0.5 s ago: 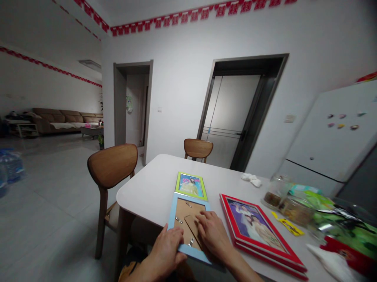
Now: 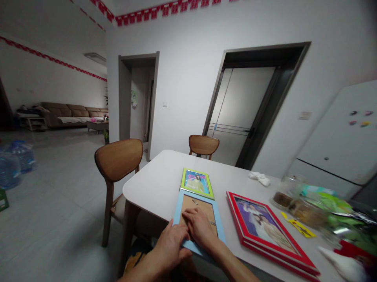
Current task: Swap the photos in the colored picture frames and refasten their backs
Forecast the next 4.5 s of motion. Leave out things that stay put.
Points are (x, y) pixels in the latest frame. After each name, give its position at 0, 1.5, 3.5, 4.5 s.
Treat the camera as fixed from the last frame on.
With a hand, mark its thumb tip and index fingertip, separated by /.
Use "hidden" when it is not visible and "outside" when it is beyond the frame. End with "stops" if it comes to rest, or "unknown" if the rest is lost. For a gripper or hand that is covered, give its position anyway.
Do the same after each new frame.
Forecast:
light blue picture frame: (199, 222) (189, 226) (308, 230) (274, 215)
lime green picture frame: (197, 183) (197, 183) (197, 183) (196, 208)
photo of a woman with cream printed reverse: (197, 183) (197, 183) (197, 183) (196, 207)
left hand: (190, 255)/(190, 241) (193, 260)/(191, 245) (237, 217)/(227, 204) (206, 231)/(211, 227)
right hand: (187, 219)/(181, 219) (194, 200)/(195, 204) (290, 219)/(283, 214) (221, 213)/(219, 205)

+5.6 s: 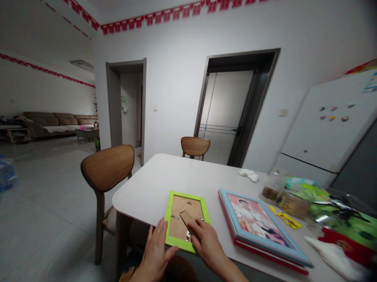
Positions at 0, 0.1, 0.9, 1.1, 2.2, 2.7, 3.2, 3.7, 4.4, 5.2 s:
brown backing board with stand: (188, 219) (188, 219) (188, 219) (187, 219) (187, 221) (182, 211) (154, 208) (150, 209) (142, 207) (142, 207)
photo of a woman with cream printed reverse: hidden hidden hidden hidden hidden hidden (189, 218) (189, 218) (170, 202) (164, 213)
left hand: (174, 247)/(170, 222) (174, 249)/(171, 224) (174, 251)/(172, 236) (174, 250)/(172, 236) (175, 253)/(172, 236) (177, 239)/(173, 214) (145, 207)/(148, 203) (147, 209)/(146, 197) (164, 203)/(166, 190) (153, 234)/(159, 214)
right hand: (194, 235)/(187, 224) (193, 236)/(186, 226) (176, 216)/(174, 215) (176, 209)/(176, 210) (197, 217)/(196, 213) unknown

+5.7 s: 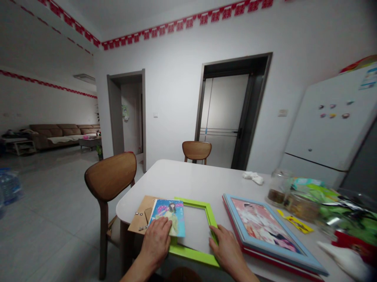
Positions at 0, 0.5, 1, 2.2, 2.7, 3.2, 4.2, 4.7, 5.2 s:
brown backing board with stand: (145, 215) (145, 215) (145, 215) (145, 215) (147, 216) (156, 207) (192, 226) stops
photo of a woman with cream printed reverse: (168, 217) (174, 205) (200, 224) (194, 225) (193, 223) (196, 226) hidden hidden hidden
left hand: (165, 235)/(173, 222) (163, 207)/(166, 206) (180, 241)/(176, 221) (189, 263)/(186, 246) (145, 247)/(151, 223) (151, 225)/(155, 216) (186, 259)/(187, 235) (184, 263)/(185, 233) (184, 261)/(185, 232)
right hand: (213, 237)/(210, 226) (192, 220)/(188, 216) (210, 222)/(204, 215) (205, 221)/(207, 224) (183, 223)/(181, 217) (169, 226)/(166, 215) (194, 253)/(187, 243) (205, 227)/(201, 223) (207, 223)/(204, 227)

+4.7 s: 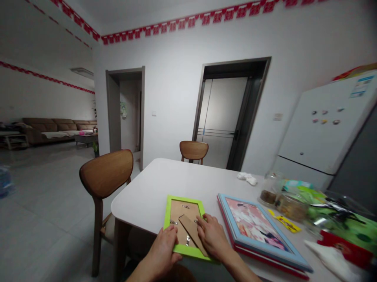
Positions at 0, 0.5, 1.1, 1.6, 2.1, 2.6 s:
left hand: (177, 259)/(179, 230) (177, 257)/(180, 229) (177, 256)/(182, 238) (183, 249)/(181, 232) (184, 247)/(183, 232) (176, 261)/(181, 236)
right hand: (199, 225)/(196, 220) (201, 221)/(198, 224) (174, 220)/(172, 222) (176, 220)/(176, 221) (178, 210)/(178, 216) (190, 205)/(190, 206)

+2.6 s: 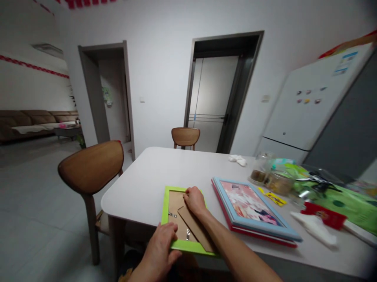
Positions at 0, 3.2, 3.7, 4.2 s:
light blue picture frame: (249, 204) (299, 230) (223, 192) (208, 174)
lime green picture frame: (187, 217) (257, 200) (210, 181) (195, 168)
photo of a woman with cream printed reverse: hidden (257, 200) (210, 180) (195, 167)
stack of red picture frames: (250, 233) (264, 235) (212, 201) (193, 187)
left hand: (175, 254)/(179, 228) (240, 218)/(231, 202) (194, 199)/(197, 186) (179, 180)/(180, 173)
right hand: (186, 193)/(186, 194) (282, 205)/(273, 201) (225, 188)/(218, 187) (212, 171)/(212, 169)

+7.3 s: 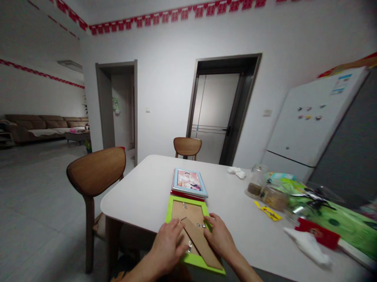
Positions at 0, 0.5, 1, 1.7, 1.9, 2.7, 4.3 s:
lime green picture frame: (191, 230) (191, 230) (190, 228) (190, 229) (191, 231) (190, 229) (201, 225)
brown backing board with stand: (191, 229) (190, 228) (190, 226) (189, 227) (190, 231) (189, 228) (143, 213)
left hand: (185, 251)/(185, 226) (171, 237)/(171, 214) (169, 236)/(171, 215) (169, 236)/(170, 215) (168, 236)/(169, 215) (170, 236)/(171, 215) (176, 223)/(172, 203)
right hand: (208, 229)/(204, 218) (201, 221)/(198, 217) (175, 217)/(174, 220) (188, 245)/(186, 245) (189, 215)/(186, 213) (188, 218)/(189, 210) unknown

